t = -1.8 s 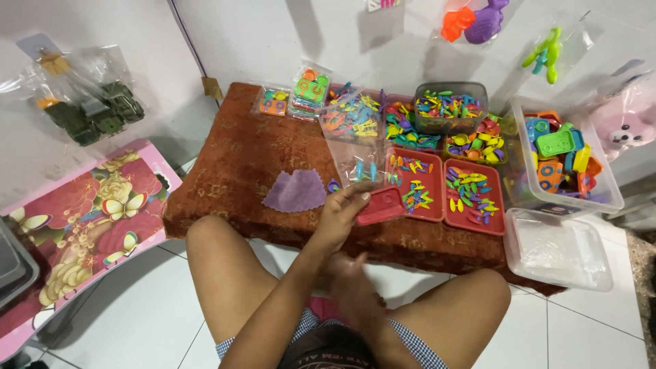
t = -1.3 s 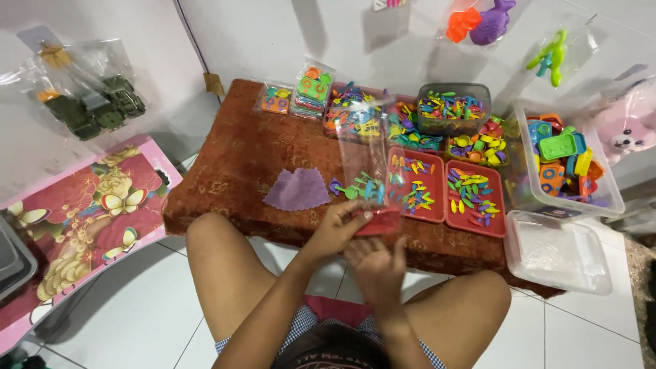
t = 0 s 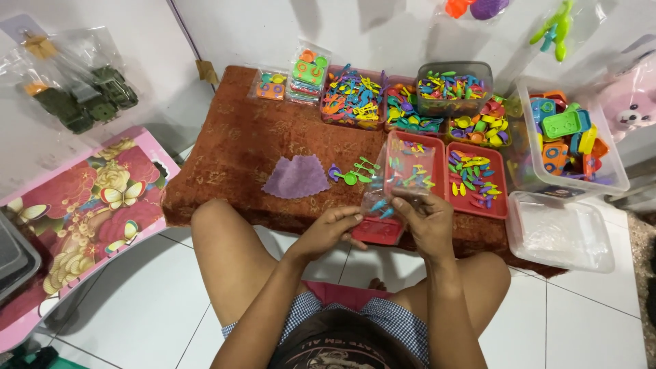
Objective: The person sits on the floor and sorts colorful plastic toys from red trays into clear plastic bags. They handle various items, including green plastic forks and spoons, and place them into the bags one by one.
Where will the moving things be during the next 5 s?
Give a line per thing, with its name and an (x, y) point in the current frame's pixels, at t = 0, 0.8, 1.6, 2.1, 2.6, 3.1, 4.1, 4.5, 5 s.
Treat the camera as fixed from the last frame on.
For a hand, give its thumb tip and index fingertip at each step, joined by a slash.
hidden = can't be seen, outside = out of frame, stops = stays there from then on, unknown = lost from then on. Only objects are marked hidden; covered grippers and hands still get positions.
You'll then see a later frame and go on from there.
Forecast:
clear plastic zip bag: (398, 187) (389, 190) (397, 177) (394, 180) (397, 181) (391, 175) (388, 166) (375, 158) (338, 162)
red toy stove: (377, 230) (374, 224) (375, 223) (374, 224) (374, 219) (369, 216) (369, 202) (365, 194) (346, 193)
blue plastic toy pair: (382, 208) (375, 208) (375, 209) (378, 200) (377, 207) (373, 200) (368, 193) (362, 198) (345, 196)
left hand: (360, 218)/(374, 211) (360, 212)/(370, 207) (365, 214)/(371, 210) (372, 221)/(372, 198) (361, 209)/(372, 207) (358, 201)/(370, 200) (359, 188)/(369, 184) (354, 195)/(353, 173) (338, 191)/(342, 185)
right hand: (393, 200)/(395, 190) (383, 207)/(385, 196) (383, 208)/(386, 196) (380, 205)/(392, 191) (389, 195)/(389, 190) (374, 213)/(377, 204) (377, 185)/(375, 182) (373, 176)/(374, 170) (362, 162)/(357, 160)

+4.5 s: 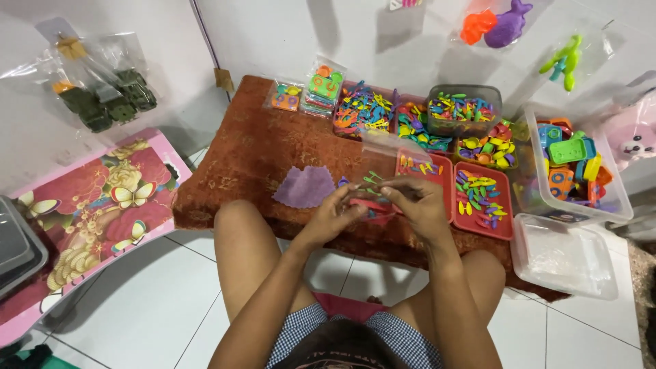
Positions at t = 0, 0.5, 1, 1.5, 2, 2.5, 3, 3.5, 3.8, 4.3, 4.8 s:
clear plastic zip bag: (385, 174) (349, 176) (334, 176) (351, 186) (388, 209) (387, 212) (383, 214) (383, 214) (385, 207) (393, 204) (395, 204)
red toy stove: (373, 209) (354, 207) (340, 211) (352, 223) (365, 251) (377, 229) (370, 247) (372, 244) (375, 243) (380, 239) (378, 245)
blue plastic toy pair: (372, 213) (356, 213) (341, 214) (352, 225) (362, 254) (365, 253) (369, 251) (373, 247) (376, 245) (381, 242) (376, 247)
blue plastic toy pair: hidden hidden hidden (385, 189) (403, 184) (400, 179) (408, 181) (392, 192) (390, 192) (404, 192) (400, 199)
left hand: (363, 209)/(363, 188) (346, 204)/(351, 199) (331, 191)/(341, 182) (344, 198)/(353, 188) (365, 226)/(378, 222) (382, 213)/(390, 206) (380, 204)/(384, 196) (377, 203)/(383, 194) (377, 201)/(385, 194) (388, 237)/(392, 213) (382, 234)/(392, 225)
right hand: (383, 192)/(384, 186) (372, 177)/(367, 175) (386, 206)/(388, 197) (392, 196)/(399, 181) (412, 185)/(411, 182) (408, 189)/(411, 181) (412, 189)/(423, 175) (399, 188)/(398, 181) (404, 190)/(435, 153) (419, 179)/(416, 177) (406, 184)/(409, 177)

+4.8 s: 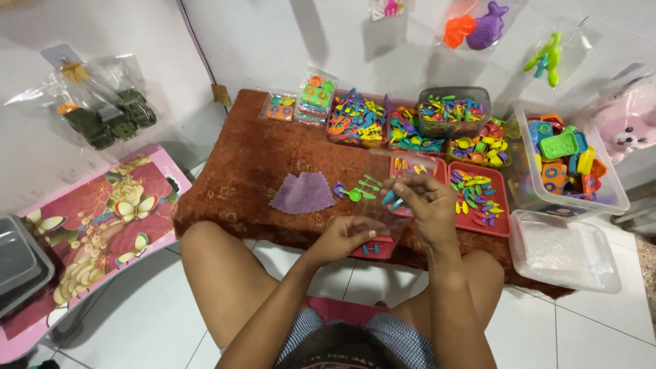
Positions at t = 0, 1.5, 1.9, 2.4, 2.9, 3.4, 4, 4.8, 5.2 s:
clear plastic zip bag: (387, 205) (398, 183) (397, 188) (396, 185) (385, 182) (371, 193) (368, 209) (367, 203) (365, 202)
red toy stove: (373, 247) (375, 236) (376, 237) (375, 234) (373, 231) (370, 234) (371, 238) (367, 229) (367, 220)
blue plastic toy pair: (371, 249) (374, 240) (375, 241) (374, 236) (373, 232) (368, 235) (367, 242) (365, 230) (367, 222)
blue plastic toy pair: (393, 200) (395, 185) (395, 199) (385, 219) (382, 215) (378, 214) (381, 211) stops
left hand: (376, 236)/(386, 226) (371, 237)/(381, 218) (372, 233)/(381, 221) (374, 229)/(380, 217) (372, 223)/(377, 208) (367, 224)/(370, 217) (367, 223)/(370, 221) (365, 221)/(372, 214) (365, 215)/(368, 208)
right hand: (396, 185)/(400, 178) (406, 184)/(405, 177) (404, 182)/(402, 181) (413, 186)/(413, 167) (375, 236)/(392, 206) (386, 219)/(388, 221) (400, 216)/(396, 217) (391, 206)/(386, 212) (389, 202)/(391, 195)

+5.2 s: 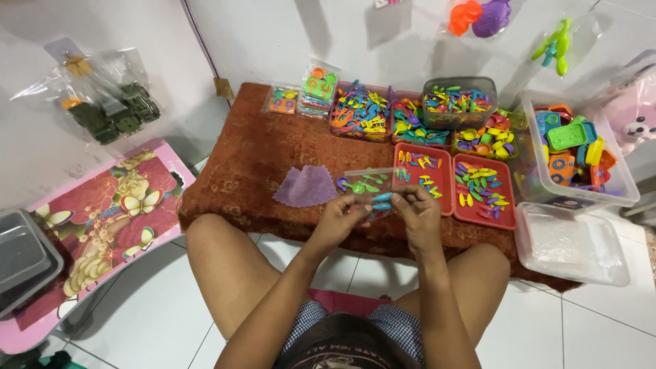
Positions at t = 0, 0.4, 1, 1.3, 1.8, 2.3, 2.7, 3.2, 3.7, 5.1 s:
clear plastic zip bag: (369, 195) (366, 188) (363, 187) (364, 185) (363, 186) (373, 146) (377, 138) (374, 122) (375, 121) (371, 111)
red toy stove: (371, 213) (370, 211) (369, 212) (369, 210) (369, 209) (377, 165) (379, 152) (379, 138) (381, 137) (373, 121)
blue plastic toy pair: (371, 215) (368, 212) (366, 215) (366, 211) (364, 212) (372, 171) (376, 160) (376, 150) (375, 141) hidden
blue plastic toy pair: (381, 202) (379, 197) (376, 196) (376, 194) (371, 199) (378, 162) (384, 151) (383, 135) (383, 134) (378, 126)
left hand: (369, 209)/(372, 201) (373, 203)/(377, 191) (362, 200)/(369, 190) (366, 195)/(373, 188) (365, 194)/(373, 189) (373, 148)/(377, 149) (386, 147)/(387, 137) (375, 130)/(379, 122) (372, 131)/(376, 123) (371, 136)/(372, 123)
right hand: (393, 195)/(395, 188) (387, 208)/(397, 186) (370, 216)/(392, 185) (374, 210)/(388, 186) (374, 211)/(383, 190) (385, 176)/(401, 141) (387, 165)/(393, 144) (385, 149)/(395, 129) (379, 148)/(392, 122) (380, 132)/(386, 120)

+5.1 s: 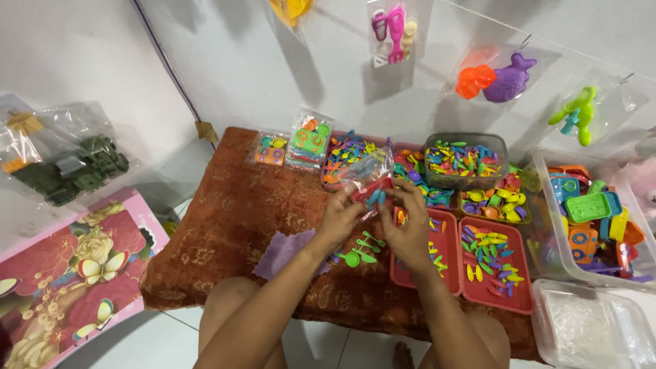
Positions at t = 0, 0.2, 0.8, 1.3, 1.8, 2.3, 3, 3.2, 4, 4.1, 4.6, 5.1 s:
clear plastic zip bag: (367, 179) (365, 180) (369, 183) (369, 189) (374, 192) (375, 190) (357, 206) (355, 195) (343, 194) (345, 192) (349, 209) (363, 225)
red toy stove: (370, 192) (368, 193) (372, 195) (370, 200) (374, 206) (376, 210) (360, 235) (357, 241) (335, 234) (334, 229) (337, 241) (349, 251)
blue plastic toy pair: hidden hidden hidden (363, 211) (365, 211) (364, 208) (350, 236) (346, 243) (326, 238) (326, 234) (329, 244) (339, 256)
blue plastic toy pair: (376, 197) (374, 195) (374, 199) (372, 208) (374, 210) (382, 209) (366, 236) (361, 241) (340, 237) (339, 232) hidden hidden
green toy utensil set: (367, 247) (367, 247) (367, 247) (367, 247) (367, 247) (367, 247) (367, 247) (367, 247) (361, 255) (363, 256) (400, 196) (393, 196)
left hand: (367, 208)/(368, 193) (376, 209)/(372, 188) (368, 210)/(371, 182) (359, 216)/(371, 184) (362, 225)/(373, 191) (380, 228)/(382, 195) (356, 183)/(363, 168) (344, 175)/(356, 165) (338, 171)/(348, 157) (337, 172)/(350, 158) (353, 189)/(368, 181) (371, 211)/(379, 206)
right hand: (378, 204)/(385, 192) (375, 205)/(384, 193) (379, 209)/(387, 194) (380, 213)/(377, 200) (379, 214)/(384, 200) (387, 203)/(411, 179) (374, 230)/(377, 215) (371, 236)/(372, 219) (366, 250)/(360, 238) (369, 251)/(363, 234) (418, 200)/(416, 192) (399, 197)/(401, 193)

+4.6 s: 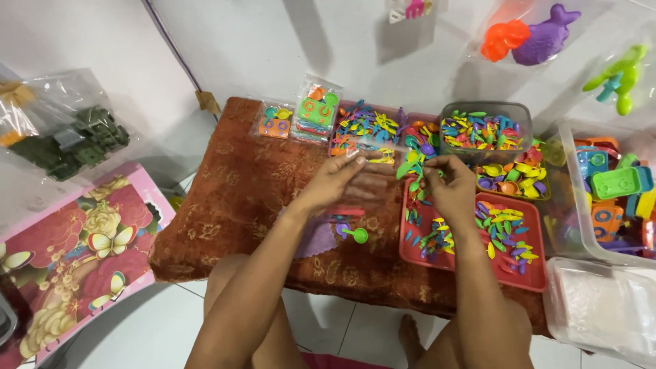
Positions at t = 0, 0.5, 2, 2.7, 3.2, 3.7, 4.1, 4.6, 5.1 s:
clear plastic zip bag: (357, 182) (372, 198) (379, 201) (373, 203) (376, 202) (377, 202) (379, 202) (378, 196) (380, 187)
red toy stove: (344, 215) (357, 226) (362, 231) (359, 229) (360, 233) (364, 232) (368, 232) (369, 224) (356, 219)
blue plastic toy pair: (336, 218) (346, 230) (354, 235) (349, 233) (351, 237) (354, 237) (358, 236) hidden hidden
green toy utensil set: (412, 168) (410, 169) (417, 168) (437, 151) (415, 167) (400, 185) (396, 195) (390, 186) (405, 172)
left hand: (362, 161)/(377, 153) (380, 185)/(389, 179) (390, 198)/(396, 183) (387, 196)/(391, 180) (388, 198)/(394, 182) (391, 199)/(397, 184) (390, 196)/(394, 184) (390, 190)/(389, 165) (391, 212)/(395, 180)
right hand: (431, 172)/(429, 164) (411, 169)/(413, 165) (417, 168)/(428, 155) (451, 155)/(462, 146) (419, 166)/(429, 155) (403, 176)/(409, 165) (398, 173)/(399, 178) (394, 179)/(398, 170) (416, 165)/(419, 160)

